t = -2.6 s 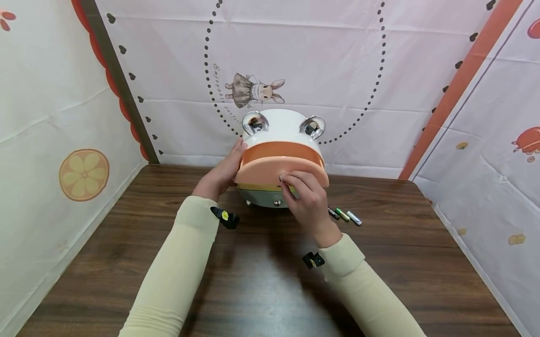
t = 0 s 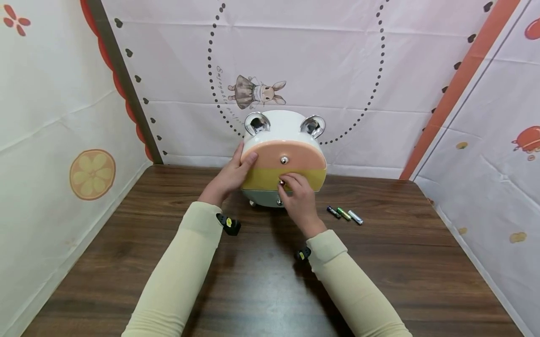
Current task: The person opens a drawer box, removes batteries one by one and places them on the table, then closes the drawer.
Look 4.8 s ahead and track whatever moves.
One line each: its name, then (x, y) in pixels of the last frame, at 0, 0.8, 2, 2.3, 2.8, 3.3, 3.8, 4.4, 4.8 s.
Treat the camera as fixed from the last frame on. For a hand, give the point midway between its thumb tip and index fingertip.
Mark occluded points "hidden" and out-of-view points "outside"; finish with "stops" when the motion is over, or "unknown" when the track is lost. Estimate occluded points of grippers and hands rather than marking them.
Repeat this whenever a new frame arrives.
yellow drawer with silver knob: (278, 179) (278, 180) (283, 191) (283, 194) (283, 199) stops
left hand: (245, 143) (246, 145) (245, 148) (244, 149) (244, 151) (243, 153) (239, 159) stops
right hand: (275, 181) (276, 183) (277, 200) (277, 205) (276, 214) (275, 217) stops

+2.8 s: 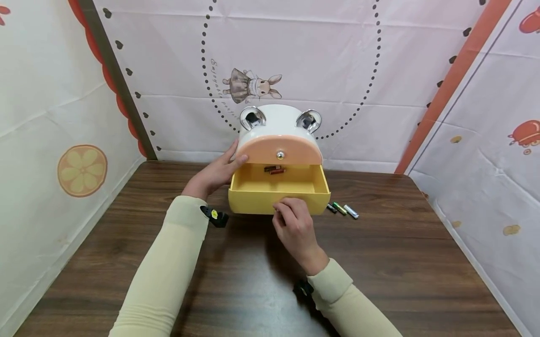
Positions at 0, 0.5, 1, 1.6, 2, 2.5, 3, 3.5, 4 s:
left hand: (239, 145) (238, 148) (235, 154) stops
right hand: (273, 209) (272, 212) (272, 213) (272, 215) (273, 213) (280, 200) (284, 194) (286, 188) (292, 194)

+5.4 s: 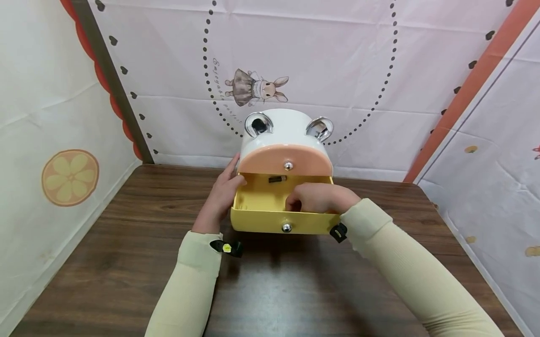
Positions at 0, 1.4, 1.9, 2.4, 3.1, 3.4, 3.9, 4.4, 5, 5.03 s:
red battery: hidden (294, 208) (300, 202) (308, 198) (326, 193) (332, 191) (343, 190) (345, 188) (348, 200) (348, 200)
right hand: (293, 220) (289, 211) (296, 206) (306, 200) (322, 195) (329, 193) (338, 193) (342, 191) (343, 198) (343, 199)

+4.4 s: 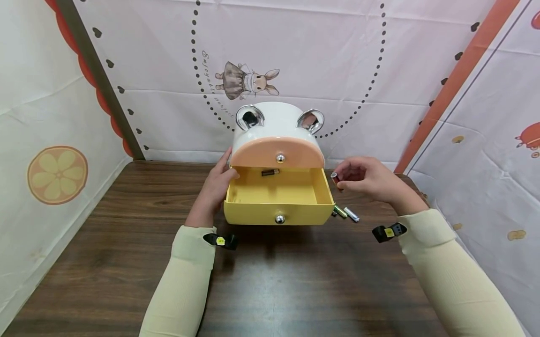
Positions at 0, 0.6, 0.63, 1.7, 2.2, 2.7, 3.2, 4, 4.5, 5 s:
red battery: (336, 178) (339, 190) (339, 190) (339, 205) (338, 211) (336, 215) (334, 219) (333, 221) stops
right hand: (333, 182) (335, 189) (335, 190) (333, 204) (333, 209) (331, 214) (329, 218) (330, 223) (330, 223) (333, 216)

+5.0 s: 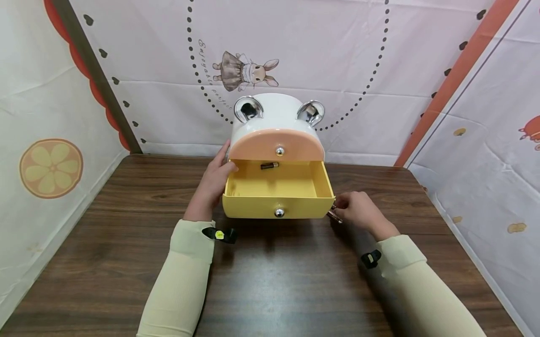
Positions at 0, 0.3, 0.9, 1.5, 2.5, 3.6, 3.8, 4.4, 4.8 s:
right hand: (333, 210) (334, 204) (335, 194) (334, 181) (315, 177) (290, 176) (286, 177) (281, 181) (276, 184)

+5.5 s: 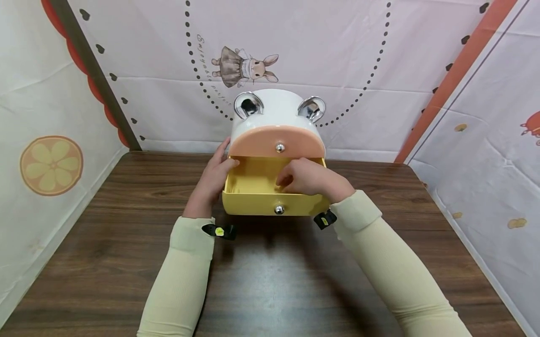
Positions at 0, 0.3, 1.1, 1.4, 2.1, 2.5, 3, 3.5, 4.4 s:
black battery with gold end: hidden hidden hidden hidden (284, 186) (286, 182) (293, 177) (299, 175) (315, 173)
right hand: (276, 191) (277, 198) (285, 201) (284, 199) (281, 192) (285, 187) (289, 183) (294, 181) (311, 178)

